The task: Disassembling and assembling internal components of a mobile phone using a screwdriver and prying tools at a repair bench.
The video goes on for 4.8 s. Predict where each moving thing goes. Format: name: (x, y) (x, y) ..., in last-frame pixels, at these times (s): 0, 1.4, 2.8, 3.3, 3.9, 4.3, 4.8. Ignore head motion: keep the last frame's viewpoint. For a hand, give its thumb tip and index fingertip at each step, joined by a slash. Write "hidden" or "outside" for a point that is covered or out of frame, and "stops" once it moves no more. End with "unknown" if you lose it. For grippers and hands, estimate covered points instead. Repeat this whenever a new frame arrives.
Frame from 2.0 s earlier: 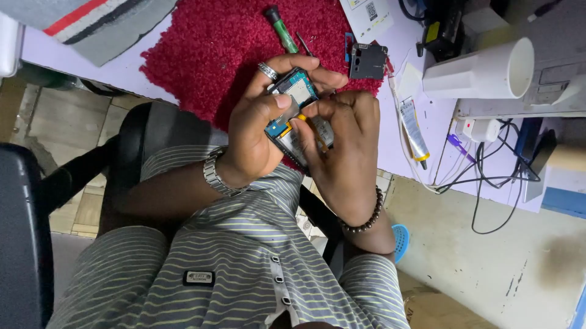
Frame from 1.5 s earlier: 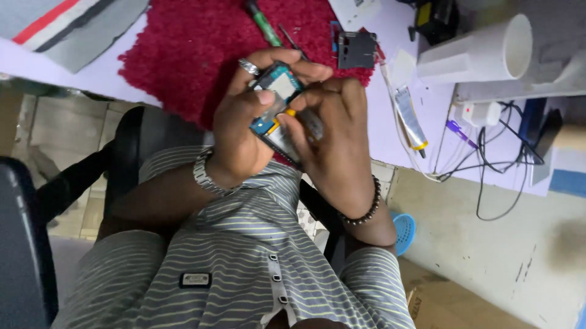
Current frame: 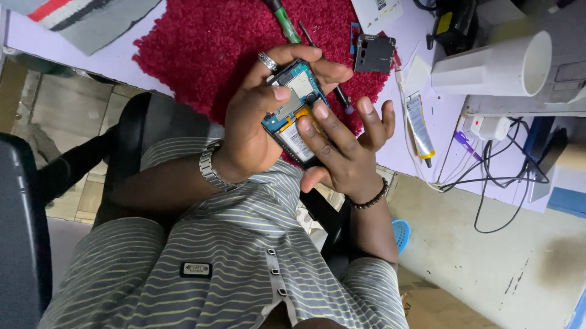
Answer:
left hand: (287, 93)/(319, 56) (279, 91)/(314, 59) (282, 93)/(313, 62) (279, 94)/(311, 58) (278, 89)/(310, 57) (275, 88)/(305, 53) (279, 92)/(312, 59)
right hand: (303, 192)/(301, 125) (252, 185)/(284, 144) (285, 159)/(302, 112) (291, 142)/(296, 121) (286, 147)/(295, 114) (309, 151)/(311, 121) (299, 138)/(306, 105)

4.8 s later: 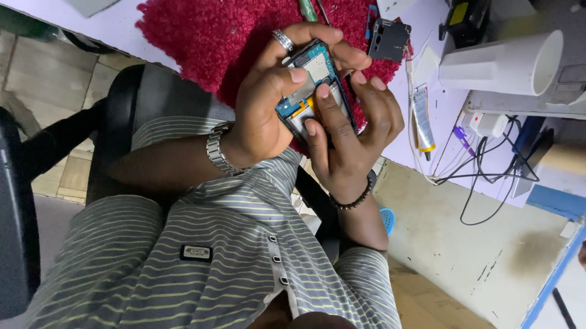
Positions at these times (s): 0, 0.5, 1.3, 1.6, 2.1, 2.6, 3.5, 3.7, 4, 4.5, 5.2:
opened smartphone: (314, 93) (313, 92) (317, 91) (318, 90) (319, 87) (324, 94) (337, 119) (343, 131) (345, 135) (376, 139) (370, 157)
left hand: (301, 73)/(337, 39) (299, 74)/(334, 38) (302, 71)/(338, 34) (302, 70)/(339, 35) (302, 68)/(340, 33) (308, 74)/(343, 37) (318, 100)/(358, 68) (339, 125)/(381, 93) (351, 131)/(389, 99) (384, 172)/(390, 88) (362, 179)/(358, 147)
right hand: (313, 123)/(323, 89) (307, 123)/(343, 99) (337, 129)/(349, 128) (311, 112)/(308, 109) (311, 118)/(305, 105) (329, 132)/(329, 123) (350, 155)/(361, 121) (347, 156)/(360, 138) (345, 159)/(364, 147) (365, 165)/(375, 147) (351, 173)/(375, 143)

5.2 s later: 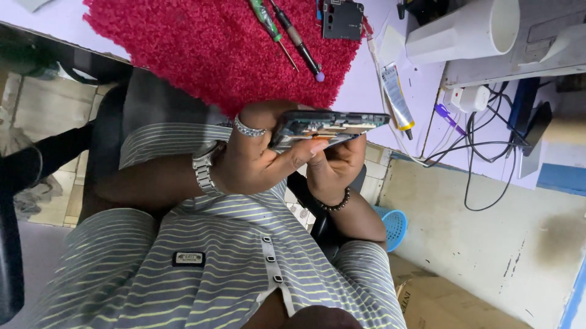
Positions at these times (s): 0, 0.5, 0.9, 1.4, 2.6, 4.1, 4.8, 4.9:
opened smartphone: (328, 126) (331, 150) (335, 156) (336, 163) (341, 140) (333, 99) (328, 88) (329, 89)
left hand: (319, 147)/(303, 109) (297, 154)/(313, 140) (299, 155)/(313, 147) (314, 163)/(312, 147) (318, 145)/(314, 126) (323, 116)/(323, 84) (320, 101)/(315, 63) (322, 103)/(316, 66)
right hand: (316, 148)/(338, 117) (332, 171)/(363, 127) (333, 156)/(359, 131) (344, 161)/(362, 137) (342, 153)/(355, 121) (336, 98)/(354, 91) (335, 93)/(349, 70) (332, 92)/(349, 73)

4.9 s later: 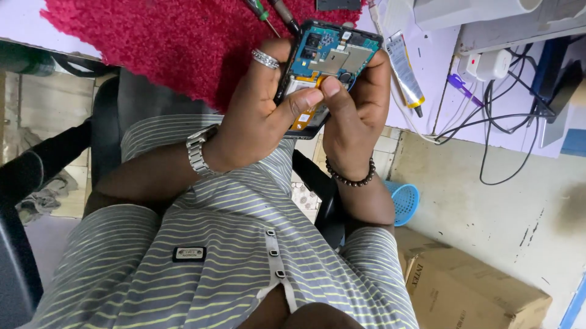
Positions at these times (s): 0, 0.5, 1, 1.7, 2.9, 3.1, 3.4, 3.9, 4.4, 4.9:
opened smartphone: (326, 77) (335, 134) (337, 134) (338, 130) (334, 93) (319, 63) (303, 51) (312, 59) (278, 79) (269, 86)
left hand: (319, 94)/(310, 51) (307, 145)/(309, 115) (313, 133)/(323, 116) (314, 132)/(322, 109) (314, 103)/(311, 81) (307, 59)/(308, 25) (281, 39)/outside (294, 68)/(308, 28) (271, 59)/(296, 22) (264, 73)/(300, 39)
right hand: (330, 80)/(349, 56) (331, 137)/(353, 116) (336, 137)/(350, 117) (333, 132)/(346, 115) (338, 104)/(349, 89) (345, 98)/(387, 35) (289, 97)/(330, 54) (268, 100)/(326, 54) (258, 117)/(291, 86) (249, 118)/(283, 92)

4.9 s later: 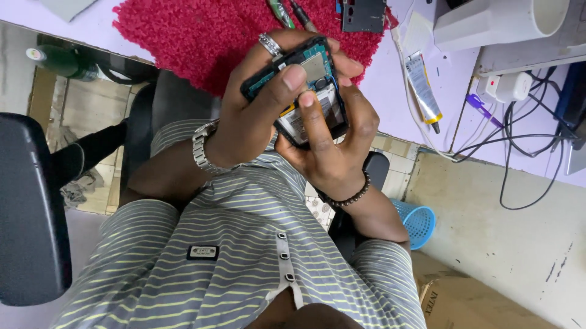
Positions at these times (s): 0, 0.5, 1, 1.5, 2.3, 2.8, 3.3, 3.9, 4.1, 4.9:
opened smartphone: (299, 90) (286, 90) (288, 90) (297, 94) (296, 92) (286, 85) (285, 82) (285, 84) (285, 85) (256, 109)
black plastic motherboard cover: (363, 16) (363, 16) (363, 16) (363, 16) (344, 27) (324, 71) (321, 71) (352, 20) stops
left hand: (299, 75)/(330, 49) (270, 99)/(253, 16) (276, 140)/(268, 114) (277, 130)/(273, 108) (273, 138)/(255, 93) (261, 84)/(259, 81) (261, 84)/(258, 80) (256, 147)/(257, 84) (233, 154)/(234, 90) (272, 106)/(259, 66)
right hand: (275, 121)/(310, 97) (276, 138)/(317, 83) (290, 133)/(307, 78) (347, 33)/outside (332, 51)/(306, 10) (306, 90)/(279, 76) (299, 88)/(284, 69) (288, 130)/(299, 85) (301, 121)/(298, 85) (298, 138)/(288, 123)

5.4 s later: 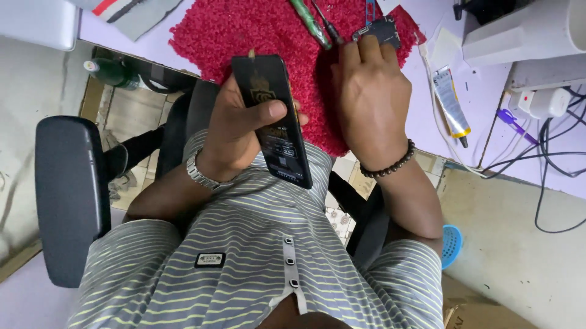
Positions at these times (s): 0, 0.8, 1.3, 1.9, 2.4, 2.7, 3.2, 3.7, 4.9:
opened smartphone: (272, 119) (263, 125) (291, 103) (287, 94) (269, 82) (267, 77) (269, 76) (270, 74) (267, 69)
green-handled screwdriver: (309, 22) (310, 192) (310, 141) (301, 137) (408, 86) (392, 53) (391, 35) (387, 35) (385, 22)
left hand: (286, 108)/(279, 80) (272, 145)/(259, 101) (282, 116)/(278, 115) (287, 111)/(271, 105) (282, 84)/(262, 82) (283, 81)/(257, 68) (284, 79)/(259, 68) (285, 79)/(259, 67) (281, 72)/(264, 69)
right hand: (335, 64)/(350, 60) (294, 150)/(306, 132) (329, 105)/(323, 103) (313, 99)/(311, 94) (319, 80)/(346, 59) (306, 69)/(326, 60) (307, 59)/(325, 53) (306, 60)/(325, 53) (296, 51)/(309, 51)

